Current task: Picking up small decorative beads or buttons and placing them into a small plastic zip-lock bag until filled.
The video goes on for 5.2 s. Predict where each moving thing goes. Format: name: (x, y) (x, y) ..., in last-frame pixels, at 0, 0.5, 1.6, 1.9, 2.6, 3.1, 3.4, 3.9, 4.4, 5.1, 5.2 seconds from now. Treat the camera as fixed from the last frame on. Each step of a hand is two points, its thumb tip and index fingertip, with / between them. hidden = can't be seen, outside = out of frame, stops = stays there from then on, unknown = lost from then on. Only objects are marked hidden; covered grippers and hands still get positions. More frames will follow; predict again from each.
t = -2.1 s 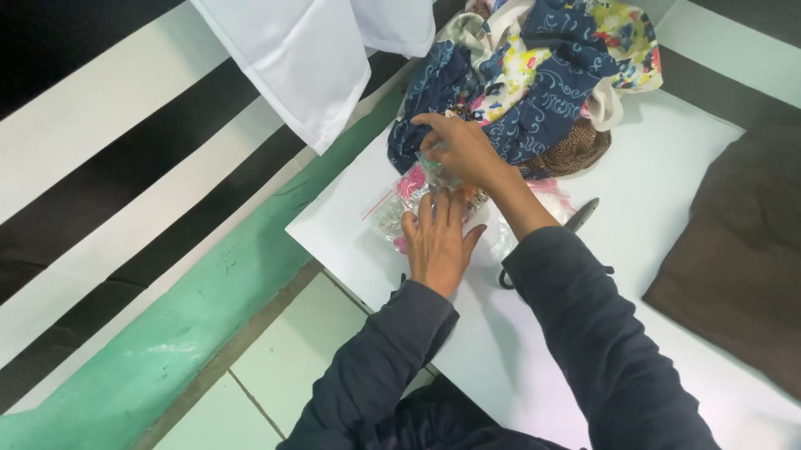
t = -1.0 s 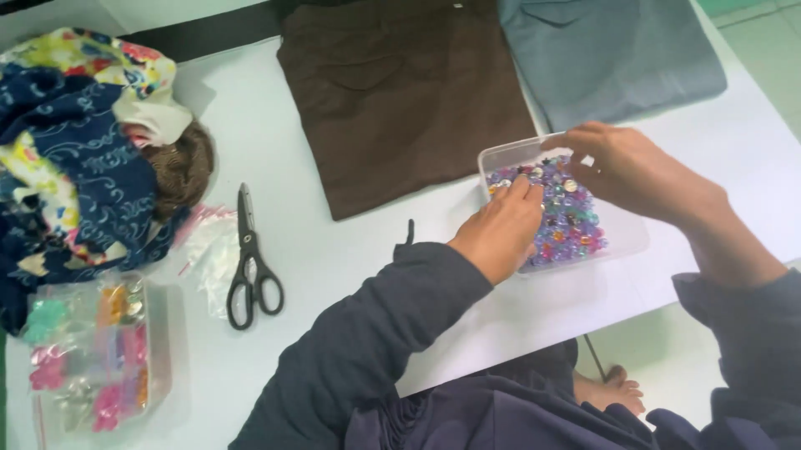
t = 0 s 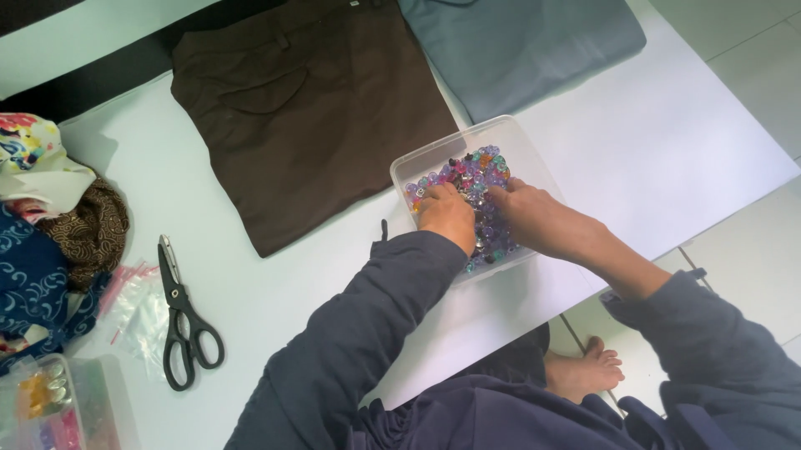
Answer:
silver metal button: hidden hidden hidden hidden hidden hidden (485, 226) (382, 309) (371, 298) (358, 286) (358, 286)
left hand: (456, 222)/(448, 199) (446, 211)/(449, 175) (473, 214)/(475, 177) (475, 210)/(500, 195) (479, 223)/(479, 216) (479, 231)/(477, 219) (481, 236)/(477, 223) (365, 309)/(372, 302) (395, 312)/(398, 305) (431, 234)/(443, 225) (441, 233)/(446, 231)
right hand: (523, 222)/(492, 198) (515, 183)/(481, 166) (506, 201)/(491, 172) (525, 193)/(511, 197) (500, 222)/(497, 216) (501, 226)/(500, 223) (485, 225)/(491, 222) (388, 286)/(379, 281) (373, 277)/(359, 275) (479, 230)/(466, 221) (481, 236)/(470, 221)

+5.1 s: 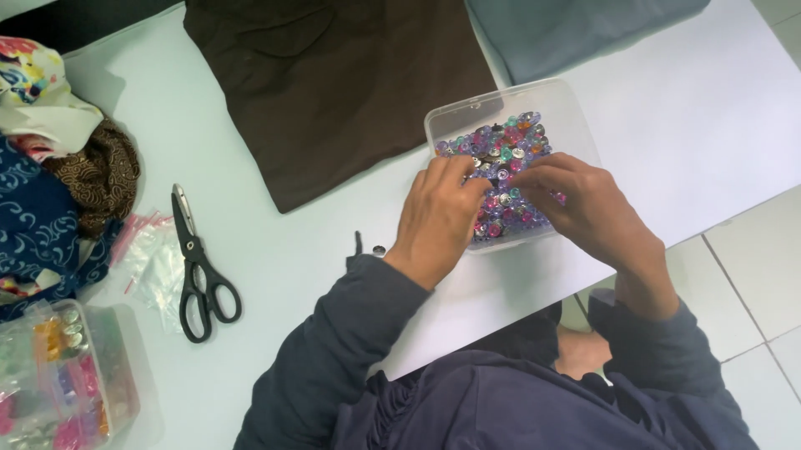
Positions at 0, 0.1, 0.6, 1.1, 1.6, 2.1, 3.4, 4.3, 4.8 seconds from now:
silver metal button: hidden hidden hidden hidden (515, 198) (373, 256) hidden hidden hidden
left hand: (470, 197)/(484, 188) (475, 198)/(482, 196) (510, 167)/(522, 139) (515, 203)/(517, 202) (507, 202)/(503, 198) (367, 269)/(366, 254) (467, 208)/(467, 198) (374, 268)/(378, 256) (362, 260)/(366, 232)
right hand: (524, 195)/(511, 184) (523, 202)/(512, 185) (549, 173)/(539, 159) (549, 202)/(543, 205) (520, 200)/(522, 196) (394, 257)/(381, 249) (492, 203)/(493, 203) (398, 268)/(384, 264) (394, 252)/(376, 242)

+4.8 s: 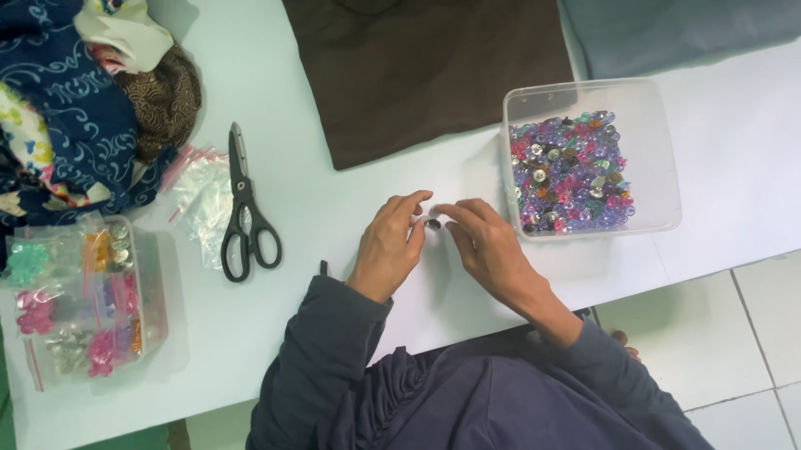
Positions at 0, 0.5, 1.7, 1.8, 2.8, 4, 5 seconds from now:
silver metal button: hidden hidden (577, 159) (585, 156) (472, 235) hidden hidden
left hand: (417, 224)/(426, 197) (535, 183)/(542, 188) (566, 160)/(556, 164) (576, 154)/(567, 163) (442, 188)/(456, 179) (543, 204)/(551, 203) (583, 153)/(585, 150)
right hand: (450, 222)/(435, 208) (566, 189)/(563, 182) (587, 160)/(584, 160) (596, 156)/(591, 155) (479, 240)/(477, 230) (574, 208)/(570, 201) (586, 171)/(596, 151)

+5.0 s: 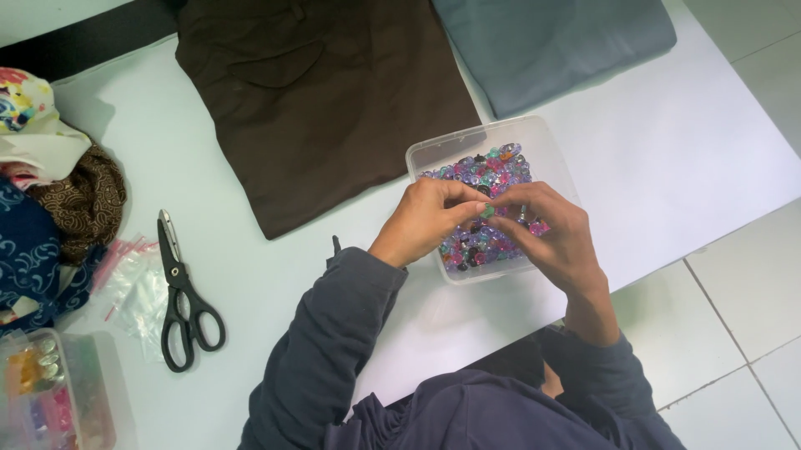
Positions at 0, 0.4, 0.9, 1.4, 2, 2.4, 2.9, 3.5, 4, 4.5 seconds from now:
silver metal button: (488, 207) (458, 239) (360, 313) (366, 285) hidden hidden hidden hidden hidden hidden
left hand: (480, 207)/(485, 202) (457, 239)/(455, 233) (346, 307)/(345, 280) (354, 301)/(352, 271) (460, 225)/(479, 202) (477, 197)/(486, 182) (462, 219)/(474, 226) (468, 232)/(467, 220) (462, 210)/(462, 210) (472, 195)/(465, 198)
right hand: (489, 222)/(492, 204) (465, 243)/(468, 232) (383, 307)/(373, 303) (386, 280)/(379, 271) (534, 222)/(506, 200) (545, 215)/(513, 170) (553, 226)/(529, 212) (523, 222)/(513, 214) (526, 203)/(517, 198) (497, 186)/(494, 189)

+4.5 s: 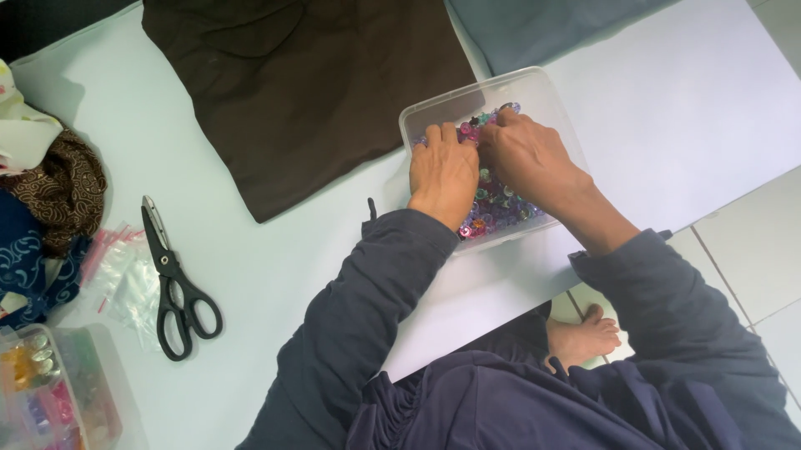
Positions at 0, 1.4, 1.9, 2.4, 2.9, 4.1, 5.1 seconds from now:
silver metal button: hidden (359, 297) (353, 263) hidden hidden hidden hidden
silver metal button: hidden hidden hidden hidden (500, 187) (373, 264) hidden
left hand: (468, 158)/(460, 162) (329, 310)/(353, 296) (346, 275)/(353, 248) (469, 195)/(472, 191) (475, 199)/(488, 187) (356, 269)/(364, 252) (459, 208)/(457, 203)
right hand: (493, 147)/(491, 150) (378, 297)/(367, 290) (398, 259)/(389, 251) (503, 183)/(496, 179) (508, 189)/(512, 183) (415, 247)/(411, 245) (473, 208)/(475, 200)

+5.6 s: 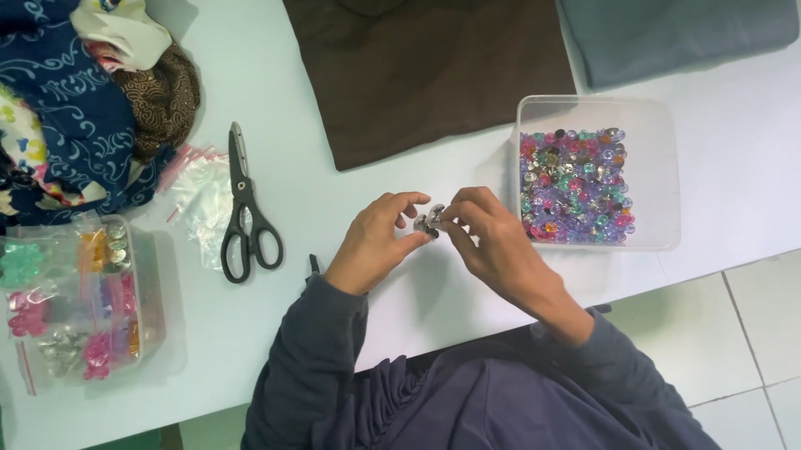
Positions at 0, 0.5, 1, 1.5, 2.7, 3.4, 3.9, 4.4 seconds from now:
dark metal button: hidden hidden hidden hidden hidden (600, 200) (490, 240) (428, 221)
left hand: (426, 239)/(425, 201) (417, 227)/(416, 192) (554, 188)/(586, 175) (561, 185)/(582, 155) (569, 179)/(578, 181) (586, 199)/(579, 197) (481, 241)/(480, 241) (416, 236)/(419, 225)
right hand: (449, 226)/(444, 219) (443, 225)/(439, 216) (701, 185)/(658, 134) (645, 172)/(615, 134) (602, 185)/(592, 187) (614, 202)/(607, 195) (497, 240)/(494, 235) (449, 214)/(450, 213)

